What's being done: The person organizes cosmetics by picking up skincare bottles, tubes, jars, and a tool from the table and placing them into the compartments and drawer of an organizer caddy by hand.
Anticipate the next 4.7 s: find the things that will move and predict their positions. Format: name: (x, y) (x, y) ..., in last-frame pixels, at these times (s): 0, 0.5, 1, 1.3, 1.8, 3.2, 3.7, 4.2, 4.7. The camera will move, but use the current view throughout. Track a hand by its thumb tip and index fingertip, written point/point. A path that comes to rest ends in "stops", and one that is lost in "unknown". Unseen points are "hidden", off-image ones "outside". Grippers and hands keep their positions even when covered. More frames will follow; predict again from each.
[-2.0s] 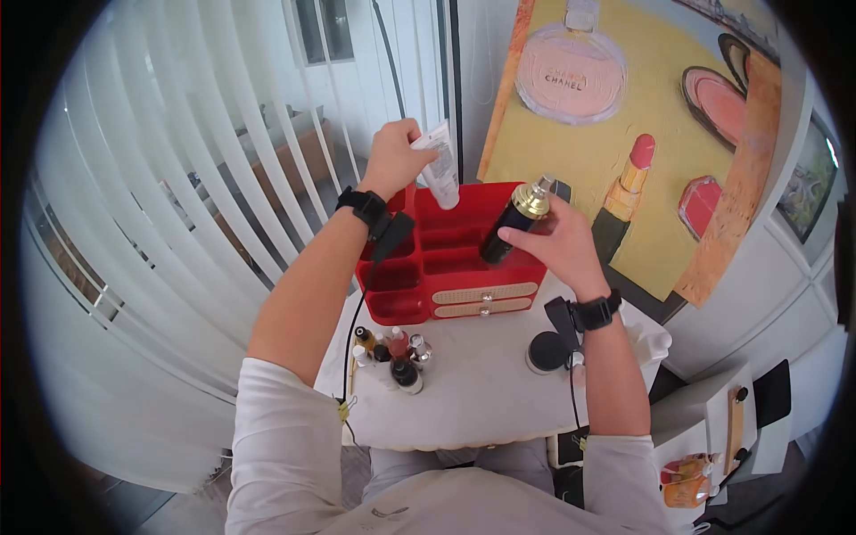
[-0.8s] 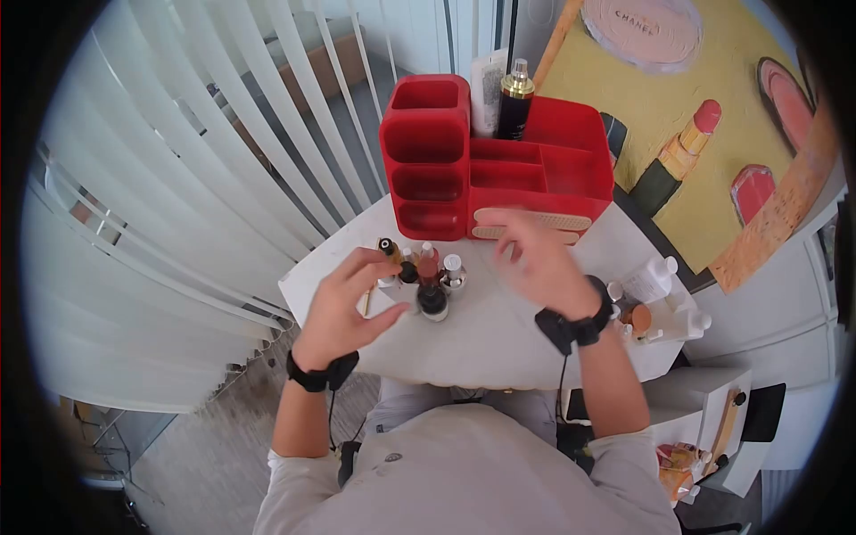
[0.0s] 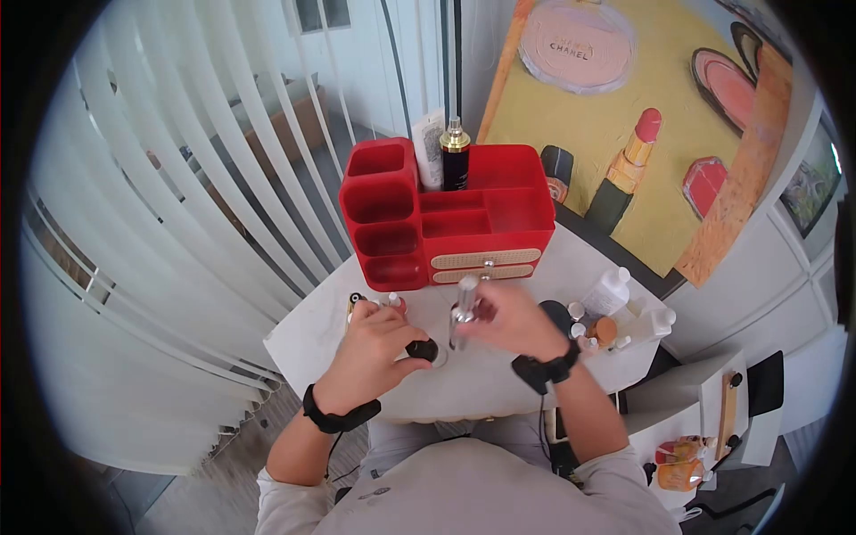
slim silver-capped bottle: (463, 310) (484, 141) (474, 142) stops
dark spray bottle with white label: (425, 352) (451, 230) (485, 168) (504, 155) (490, 159) stops
small white bottle with silver collar: (360, 327) (360, 327) (360, 327) (360, 327) (360, 327) (360, 327) (360, 327) (381, 342) (425, 215)
small white bottle with black cap: (380, 327) (380, 327) (380, 327) (380, 327) (380, 327) (380, 327) (380, 327) (398, 337) (481, 238)
coral pink bottle: (398, 319) (398, 319) (398, 319) (398, 319) (398, 319) (398, 319) (398, 319) (440, 292) (494, 257)
left hand: (420, 368)/(421, 341) (447, 243)/(442, 212) (488, 177)/(479, 152) (510, 174)/(498, 135) (369, 355)/(361, 323) (349, 358)/(345, 347) (367, 351)/(344, 323) (391, 356)/(381, 339) (427, 225)/(417, 200)
right hand: (459, 332)/(464, 307) (478, 156)/(489, 141) (505, 198)/(501, 148) (497, 181)/(509, 159) (484, 188)/(494, 163) (510, 174)/(503, 163) (481, 221)/(473, 196) (405, 348)/(403, 328) (493, 246)/(497, 226)

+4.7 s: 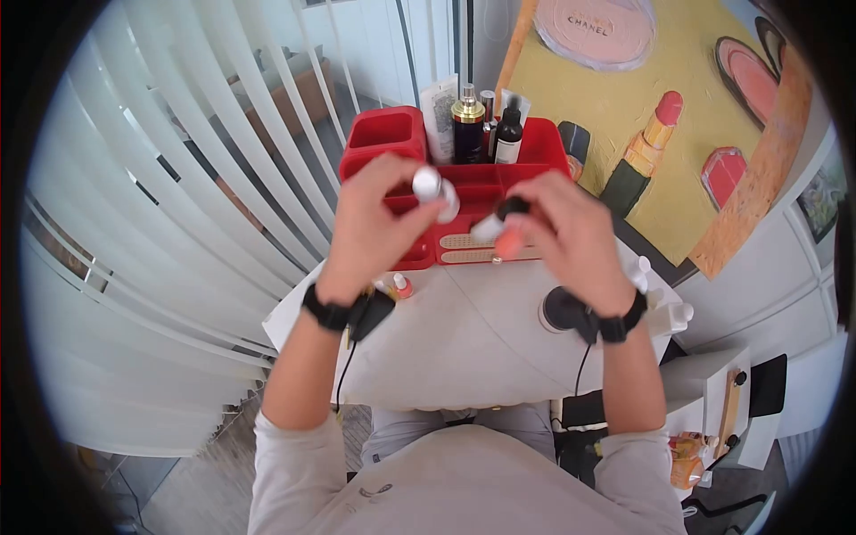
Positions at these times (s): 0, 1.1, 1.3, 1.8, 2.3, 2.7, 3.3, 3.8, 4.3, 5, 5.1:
small white bottle with silver collar: (435, 193) (443, 160) stops
small white bottle with black cap: (498, 219) (466, 167) stops
coral pink bottle: (511, 241) (488, 161) stops
yellow oil bottle with black cap: hidden (365, 286) (367, 294) (426, 198) (438, 190) stops
small yellowish dropper bottle: hidden (385, 289) (386, 291) (476, 207) (471, 198) stops
small pink dropper bottle: (401, 285) hidden hidden (502, 198) (490, 196) stops
round jar with black lid: (560, 309) (560, 309) (560, 309) (560, 309) (560, 309) (557, 309) (553, 309) (553, 312) (532, 324) (489, 264) (472, 269)
upper red drawer with woven front: (479, 242) (479, 242) (479, 242) (479, 242) (479, 242) (479, 242) (479, 242) (479, 242) (502, 238) (487, 311) (482, 312)
left hand: (436, 203)/(426, 175) (375, 302)/(366, 270) (387, 304)/(378, 286) (451, 222)/(431, 183) (448, 209)/(446, 169) (421, 236)/(408, 217) (442, 273)/(443, 271) (507, 286)/(512, 259) (499, 263)/(499, 235) (504, 345)/(513, 318) (498, 344)/(510, 318)
right hand: (510, 229)/(516, 206) (393, 292)/(397, 272) (389, 302)/(393, 287) (488, 216)/(490, 196) (477, 202)/(473, 188) (518, 204)/(524, 166) (539, 320)/(552, 285) (545, 331)/(558, 286) (532, 350)/(544, 305) (488, 288)/(516, 259) (470, 298)/(496, 264)

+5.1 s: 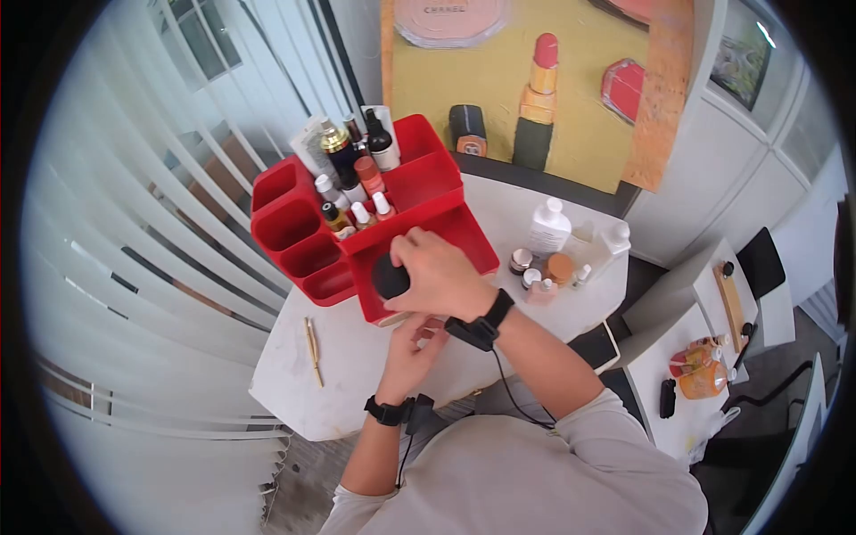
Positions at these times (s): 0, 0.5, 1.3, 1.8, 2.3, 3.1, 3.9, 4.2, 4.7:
round jar with black lid: (391, 276) (376, 259) hidden hidden hidden hidden hidden hidden hidden
upper red drawer with woven front: (417, 310) (424, 265) (411, 239) stops
lower red drawer with woven front: hidden hidden (419, 253) (421, 316) (415, 310) (416, 254) stops
frosted bottle with white cap: (606, 245) (607, 241) (609, 233) (401, 281) (403, 275) hidden hidden hidden hidden
small peach foundation bottle: (542, 292) (542, 292) (542, 292) (542, 292) (542, 292) (542, 292) (455, 302) stops
small jar with silver lid: (520, 261) (520, 261) (520, 261) (520, 261) (520, 261) (520, 261) (520, 261) (506, 263) (476, 269)
left hand: (443, 333)/(443, 306) (426, 284)/(427, 263) (422, 281)/(427, 253) (445, 338)/(449, 309) (438, 331)/(444, 303) (420, 276)/(429, 267) (454, 314)/(456, 290) (454, 312)/(454, 296) (450, 308)/(448, 293)
right hand: (394, 301)/(404, 263) (565, 235)/(581, 197) (619, 243)/(653, 218) (423, 292)/(406, 263) (415, 286)/(410, 270) (544, 273)/(550, 250) (471, 294)/(466, 274) (512, 270)/(507, 254) (487, 265)/(482, 255)

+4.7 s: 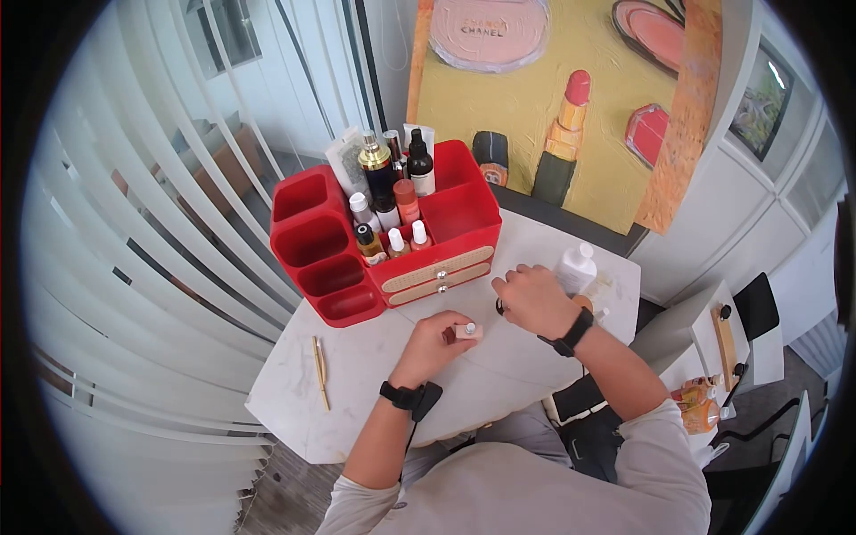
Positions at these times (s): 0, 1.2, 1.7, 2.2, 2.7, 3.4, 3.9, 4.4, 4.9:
small peach foundation bottle: (468, 332) (467, 332) (464, 326) (461, 323) (463, 324) (468, 323) (458, 321) (468, 200) (461, 163)
small jar with silver lid: (502, 305) (445, 180) stops
clear toner bottle: (601, 285) hidden (607, 282) (514, 139) (459, 139) (447, 153) stops
left hand: (471, 341)/(471, 327) (474, 342)/(471, 328) (470, 337)/(467, 320) (467, 333)/(460, 310) (468, 333)/(461, 316) (462, 333)/(459, 316) (453, 329)/(449, 311) (448, 333)/(450, 320) (452, 335)/(452, 322)
right hand: (512, 302)/(509, 292) (541, 223)/(544, 209) (599, 290)/(610, 270) (527, 137)/(536, 121) (450, 125)/(464, 114) (448, 144)/(452, 133) (467, 333)/(467, 320) (476, 193)/(489, 175) (460, 161)/(466, 150)

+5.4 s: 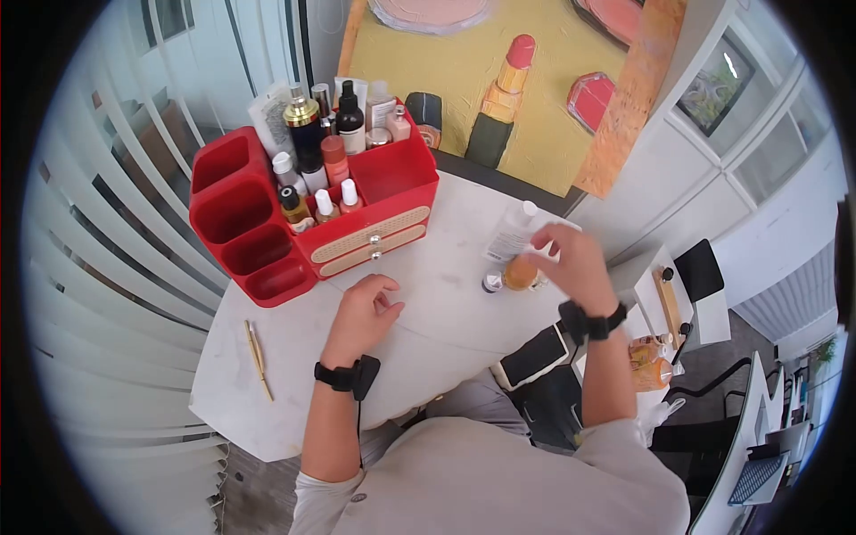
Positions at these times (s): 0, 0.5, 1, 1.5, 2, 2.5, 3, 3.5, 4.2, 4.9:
small dark jar with white lid: (492, 282) (496, 282) (440, 257) (399, 209) (365, 170) (365, 170) (365, 170) (365, 170) hidden hidden
amber jar with orange lid: (519, 273) (521, 273) (483, 278) (456, 244) (402, 154) (402, 155) (402, 155) (402, 155) hidden hidden
small clear vial with white cap: hidden (542, 277) (502, 285) (485, 253) (425, 152) (429, 156) (426, 168) stops
large white bottle with printed label: (512, 233) (512, 233) (512, 233) (512, 233) hidden hidden hidden (507, 223) (390, 154) (387, 151)
left hand: (399, 306)/(395, 290) (501, 296)/(500, 269) (445, 268)/(449, 247) (372, 170)/(375, 165) (387, 221)/(397, 212) (424, 221)/(416, 211) (427, 225)/(423, 210) (433, 237)/(422, 223) (347, 294)/(349, 305) (268, 358)/(259, 357)
right hand: (527, 256)/(539, 251) (514, 291)/(541, 263) (471, 296)/(496, 269) (442, 263)/(466, 227) (402, 176)/(402, 142) (422, 156)/(424, 146) (481, 180)/(493, 143) (510, 235)/(518, 202) (396, 168)/(398, 121) (449, 202)/(443, 202)

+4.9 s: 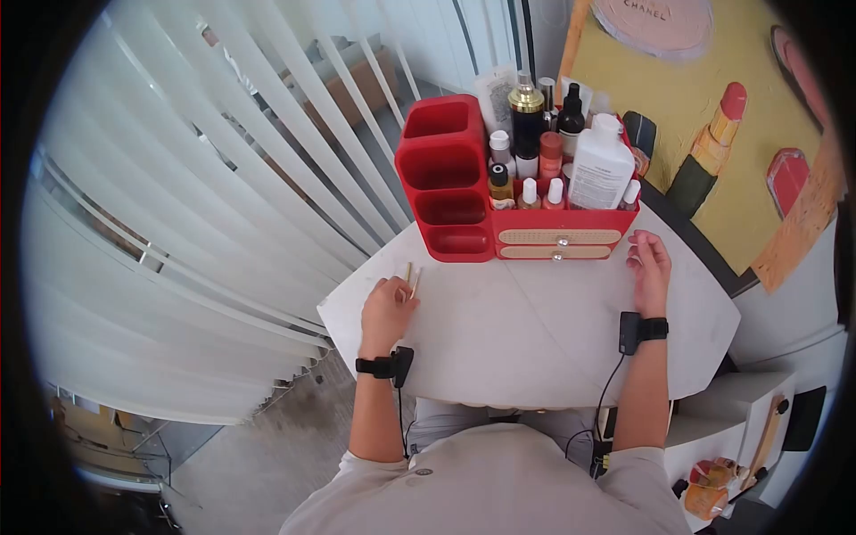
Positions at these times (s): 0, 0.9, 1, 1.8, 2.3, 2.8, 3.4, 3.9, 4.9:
thin silver metal tool: (416, 282) (457, 224) (464, 219) stops
thin gold makeup brush: (408, 274) hidden hidden (422, 260) (415, 232) (439, 223) stops
left hand: (415, 302)/(407, 297) (447, 226)/(446, 211) (441, 249)/(431, 231) (414, 270)/(409, 264) (418, 233)/(410, 234) (433, 224)/(415, 217) (409, 236)/(412, 259) (409, 237)/(414, 258) (414, 235)/(425, 256)

